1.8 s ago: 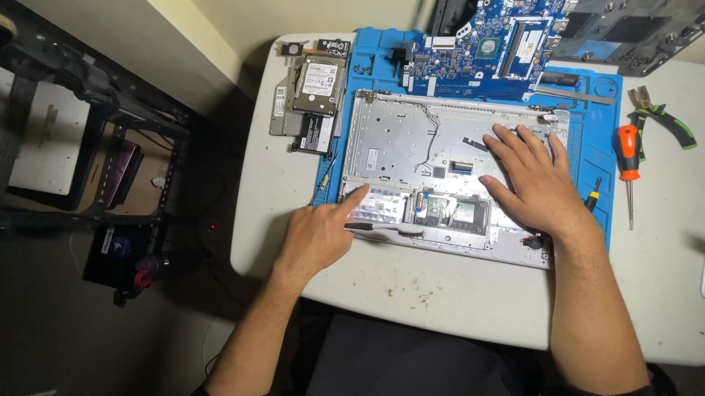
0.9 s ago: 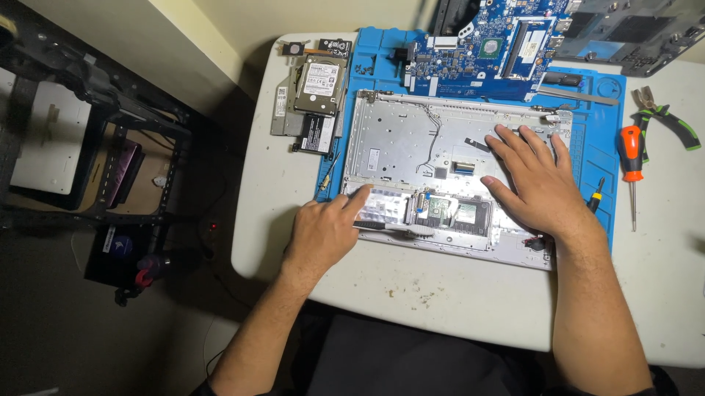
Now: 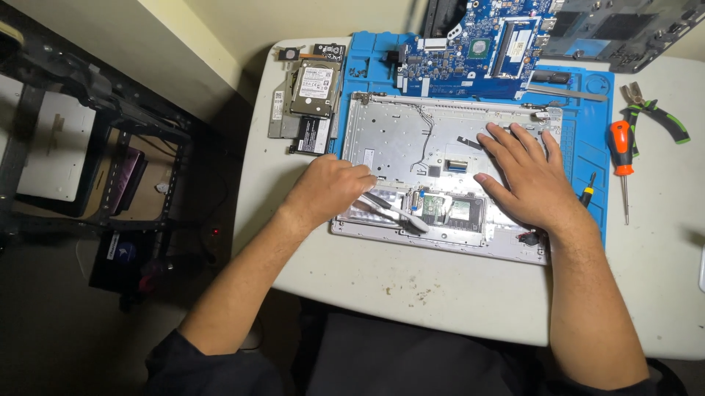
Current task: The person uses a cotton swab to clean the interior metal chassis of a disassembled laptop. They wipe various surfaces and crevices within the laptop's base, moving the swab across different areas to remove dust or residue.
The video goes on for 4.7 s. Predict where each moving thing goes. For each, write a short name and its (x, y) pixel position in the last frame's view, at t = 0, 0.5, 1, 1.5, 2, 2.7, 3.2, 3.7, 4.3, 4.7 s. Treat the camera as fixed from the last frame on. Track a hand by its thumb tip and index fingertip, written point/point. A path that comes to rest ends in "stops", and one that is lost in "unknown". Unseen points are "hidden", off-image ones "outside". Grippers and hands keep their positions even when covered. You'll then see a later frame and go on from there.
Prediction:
white and black toothbrush: (374, 201) (375, 209) (366, 217) (369, 216) (372, 218) (372, 217) (374, 217) (336, 186) (334, 196) (331, 195)
left hand: (346, 177)/(360, 190) (357, 180)/(363, 186) (337, 198)/(373, 184) (335, 207)/(369, 187) (337, 207)/(373, 185) (339, 208)/(368, 186) (339, 209)/(368, 185) (342, 197)/(328, 187) (336, 199)/(320, 203) (334, 198)/(322, 192)

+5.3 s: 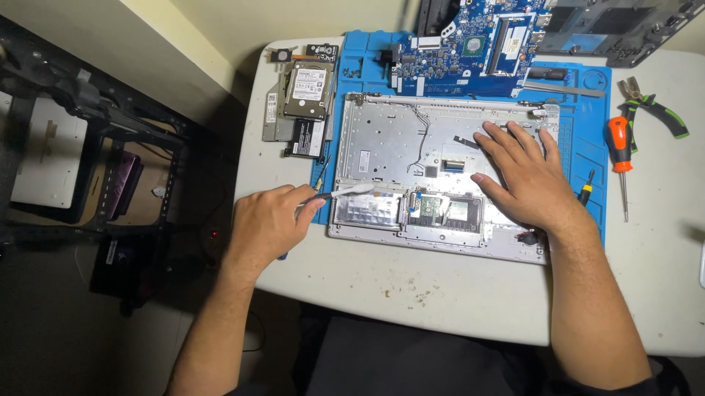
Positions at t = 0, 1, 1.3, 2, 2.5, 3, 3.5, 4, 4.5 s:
white and black toothbrush: (314, 198) (384, 201) (393, 204) (350, 170) (346, 113) (368, 42) (364, 42) (361, 191) (323, 194)
left hand: (320, 201)/(311, 197) (370, 202)/(380, 194) (371, 202)/(378, 193) (384, 194)/(389, 193) (381, 140)/(373, 129) (367, 70)/(375, 63) (368, 60)/(372, 57) (343, 205)/(370, 191) (309, 207)/(327, 196)

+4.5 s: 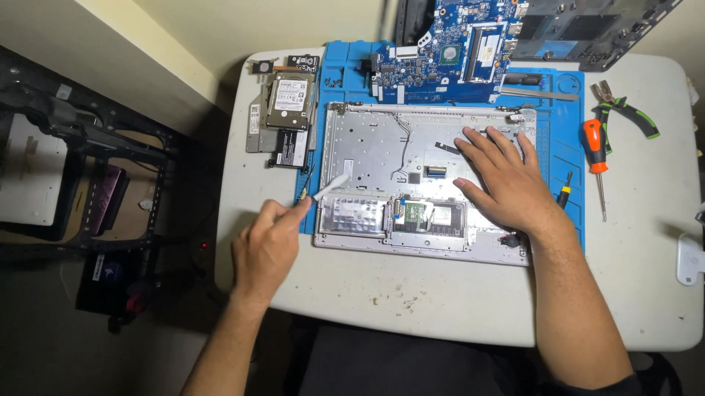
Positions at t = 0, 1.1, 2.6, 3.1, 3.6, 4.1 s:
white and black toothbrush: (306, 204) (343, 202) (311, 192) (289, 186) (302, 150) (320, 173)
left hand: (293, 217)/(311, 206) (326, 206)/(345, 205) (309, 194)/(329, 185) (283, 191)/(298, 186) (297, 163)/(307, 149) (316, 187)/(321, 168)

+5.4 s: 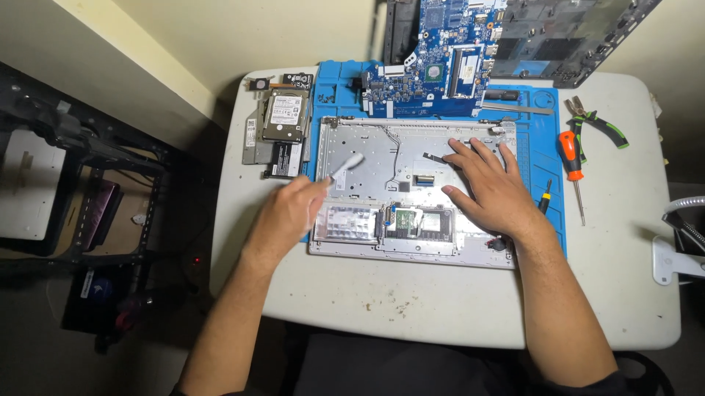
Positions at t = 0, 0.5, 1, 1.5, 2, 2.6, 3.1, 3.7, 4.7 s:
white and black toothbrush: (326, 184) (334, 207) (326, 237) (295, 223) (292, 230) (301, 232) (272, 227) (281, 211) (272, 212)
left hand: (320, 198)/(332, 190) (333, 222)/(340, 217) (322, 246)/(330, 243) (293, 235)/(294, 239) (274, 234)/(298, 227) (292, 238)/(309, 228) (261, 226)/(287, 223) (268, 213)/(290, 206) (270, 214)/(278, 211)

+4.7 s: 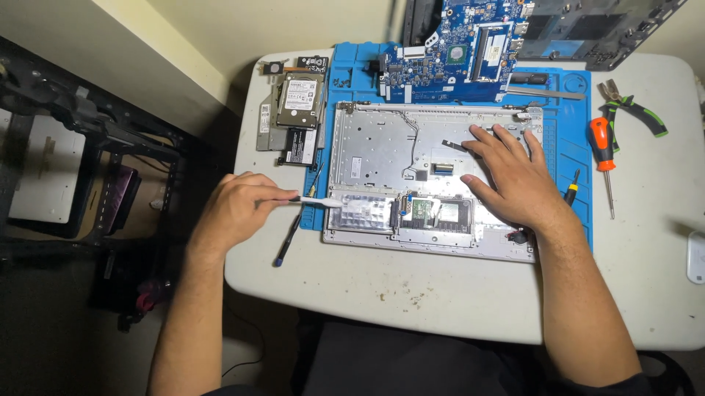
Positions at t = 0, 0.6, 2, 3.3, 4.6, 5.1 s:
white and black toothbrush: (286, 199) (299, 172) (391, 185) (372, 172) stops
left hand: (284, 201)/(292, 199) (296, 176)/(302, 174) (384, 180)/(393, 183) (367, 178)/(373, 168) stops
right hand: (464, 176)/(467, 145) (469, 174)/(468, 147) (507, 154)/(508, 137) (435, 210)/(429, 205) (436, 224)/(439, 217) (452, 227)/(451, 218)

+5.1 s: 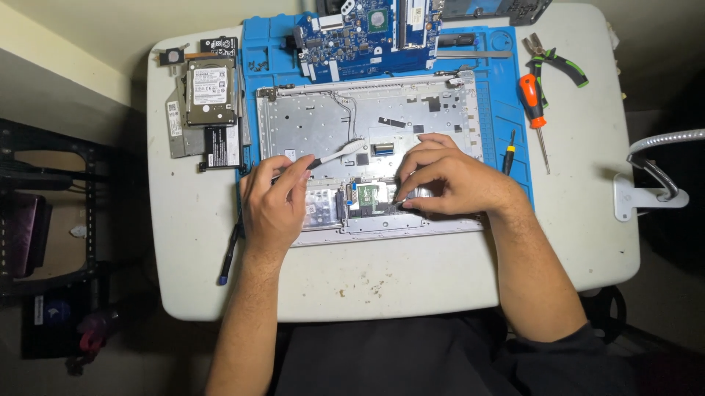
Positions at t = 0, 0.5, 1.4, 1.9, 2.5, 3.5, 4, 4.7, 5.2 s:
white and black toothbrush: (310, 165) (315, 170) (312, 169) (315, 170) (316, 167) (320, 171) (319, 165) (334, 169) (369, 187)
left hand: (305, 172)/(310, 160) (311, 177)/(317, 167) (309, 174)/(316, 162) (310, 176)/(317, 165) (311, 176)/(317, 164) (315, 177)/(321, 165) (311, 173)/(321, 164) (320, 178)/(341, 174) (351, 192)/(376, 191)
right hand: (401, 211)/(398, 202) (421, 169)/(423, 158) (385, 104)/(380, 99) (382, 104)/(382, 100) (384, 111)/(384, 109) (517, 82)/(512, 79) unknown

